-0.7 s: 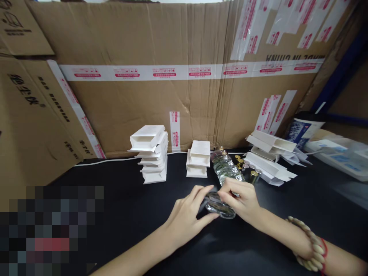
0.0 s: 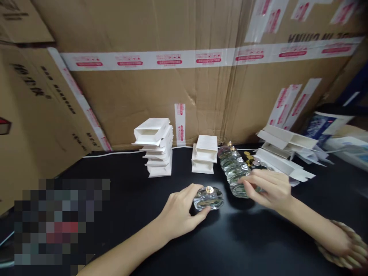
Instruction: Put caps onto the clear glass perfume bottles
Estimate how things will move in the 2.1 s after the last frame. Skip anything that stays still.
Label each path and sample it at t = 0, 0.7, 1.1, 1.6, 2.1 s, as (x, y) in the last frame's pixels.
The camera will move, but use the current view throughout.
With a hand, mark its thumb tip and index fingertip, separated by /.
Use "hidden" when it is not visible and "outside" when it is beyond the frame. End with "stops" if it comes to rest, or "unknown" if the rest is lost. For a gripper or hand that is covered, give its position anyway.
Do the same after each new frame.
clear glass perfume bottle with gold collar: (208, 199) (217, 194) (207, 196) (213, 198) (218, 206)
left hand: (207, 208)/(205, 192) (185, 213)/(188, 197) (182, 213)/(183, 191) (179, 218)/(182, 187) (160, 242)/(167, 201)
right hand: (245, 179)/(243, 183) (201, 203)/(197, 185) (192, 206)/(184, 189) (194, 209)/(188, 191) (184, 210)/(179, 192)

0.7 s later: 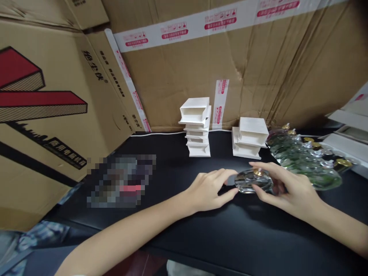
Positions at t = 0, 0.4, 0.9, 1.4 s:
clear glass perfume bottle with gold collar: (254, 181) (242, 182) (249, 185) (255, 193)
left hand: (237, 192)/(237, 177) (233, 191)/(233, 171) (230, 194)/(232, 166) (214, 212)/(219, 177)
right hand: (255, 185)/(252, 166) (243, 186)/(235, 168) (246, 189)/(239, 171) (234, 188)/(226, 171)

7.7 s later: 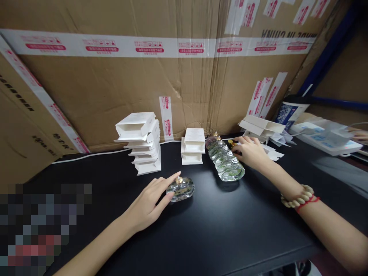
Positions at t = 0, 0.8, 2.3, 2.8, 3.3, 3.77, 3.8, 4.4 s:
clear glass perfume bottle with gold collar: (181, 189) (198, 198) (199, 199) (202, 198) (204, 199) (204, 201) (204, 201) (197, 200)
small gold spray nozzle: hidden (219, 149) (195, 188) stops
left hand: (169, 192)/(179, 174) (185, 205)/(190, 186) (182, 211)/(190, 187) (183, 211)/(191, 187) (183, 211)/(189, 188) (183, 210)/(189, 186) stops
right hand: (234, 154)/(232, 151) (221, 153)/(219, 147) (198, 192)/(189, 182) (195, 194)/(192, 191) (198, 189)/(187, 183) (198, 189)/(192, 187) (198, 189)/(192, 187) (204, 184)/(193, 178)

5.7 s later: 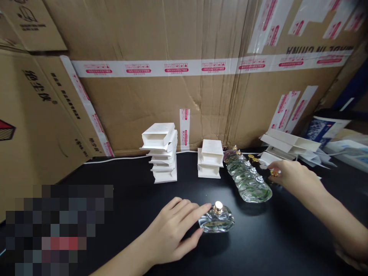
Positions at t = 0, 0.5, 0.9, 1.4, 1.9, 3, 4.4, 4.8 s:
clear glass perfume bottle with gold collar: (217, 220) (217, 220) (217, 220) (219, 221) (218, 220) (211, 189) (199, 179) (199, 179)
clear glass perfume bottle with silver collar: (256, 192) (256, 192) (256, 192) (256, 192) (256, 192) (256, 192) (247, 184) (245, 193)
gold cylindrical cap: (275, 174) (267, 173) (245, 170) (220, 207) (221, 209) (212, 177) (199, 167) (199, 167)
left hand: (198, 228)/(211, 207) (196, 225)/(210, 209) (195, 223)/(213, 215) (199, 225)/(212, 211) (202, 225)/(211, 210) (189, 207)/(198, 203) (190, 207)/(199, 203) (193, 212)/(198, 207)
right hand: (273, 176)/(269, 169) (266, 173)/(263, 169) (250, 170)/(246, 159) (224, 210)/(219, 199) (219, 215)/(217, 204) (223, 199)/(215, 199) (236, 181)/(229, 179) (236, 183)/(231, 177)

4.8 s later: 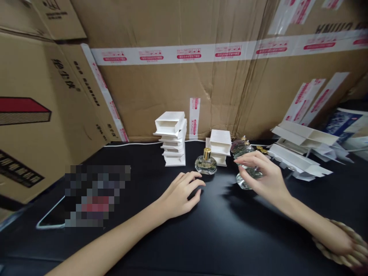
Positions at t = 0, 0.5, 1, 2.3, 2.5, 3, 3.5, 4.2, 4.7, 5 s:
clear glass perfume bottle with silver collar: (248, 177) (235, 181) (222, 186) (212, 195) (213, 195) (212, 197) stops
left hand: (199, 190)/(204, 187) (199, 191)/(205, 189) (201, 193)/(209, 185) (199, 199)/(200, 191) (199, 199)/(198, 194) (200, 204)/(197, 198) (196, 200)/(197, 195) (188, 179)/(190, 182) (189, 182)/(191, 187) (193, 187)/(193, 191)
right hand: (241, 168)/(236, 163) (231, 171)/(228, 166) (221, 196)/(212, 168) (233, 194)/(227, 185) (239, 192)/(233, 188) (236, 198)/(229, 195) (268, 146)/(263, 144) (257, 159)/(253, 153) (258, 158)/(255, 157) (262, 150)/(262, 151)

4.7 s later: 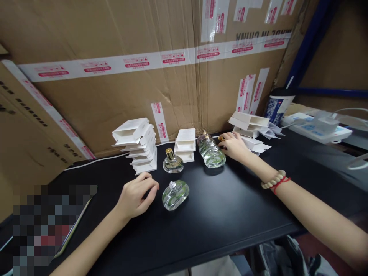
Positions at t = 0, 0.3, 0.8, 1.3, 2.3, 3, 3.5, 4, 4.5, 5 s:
clear glass perfume bottle with silver collar: (175, 195) (175, 195) (179, 192) (183, 192) (182, 191) (182, 191) (181, 192) (180, 192) (184, 194) (184, 194)
small gold spray nozzle: (221, 139) (221, 141) (193, 155) (185, 171) (223, 147) hidden hidden hidden hidden hidden
small silver spray nozzle: hidden hidden hidden hidden hidden hidden (227, 153) (189, 165) (183, 182) (184, 183)
left hand: (153, 186)/(156, 190) (158, 190)/(160, 193) (172, 198)/(176, 183) (174, 200)/(178, 175) (167, 196)/(174, 183) (167, 197)/(174, 184) (167, 196)/(174, 182) (170, 198)/(175, 181) (172, 207)/(179, 185) (168, 203)/(177, 189)
right hand: (220, 149)/(219, 148) (220, 141)/(221, 141) (197, 159)/(192, 152) (187, 175)/(181, 171) (225, 149)/(222, 147) (228, 154)/(225, 155) (229, 154)/(226, 153) (193, 167)/(188, 165) (187, 184)/(182, 180) (188, 188)/(184, 184)

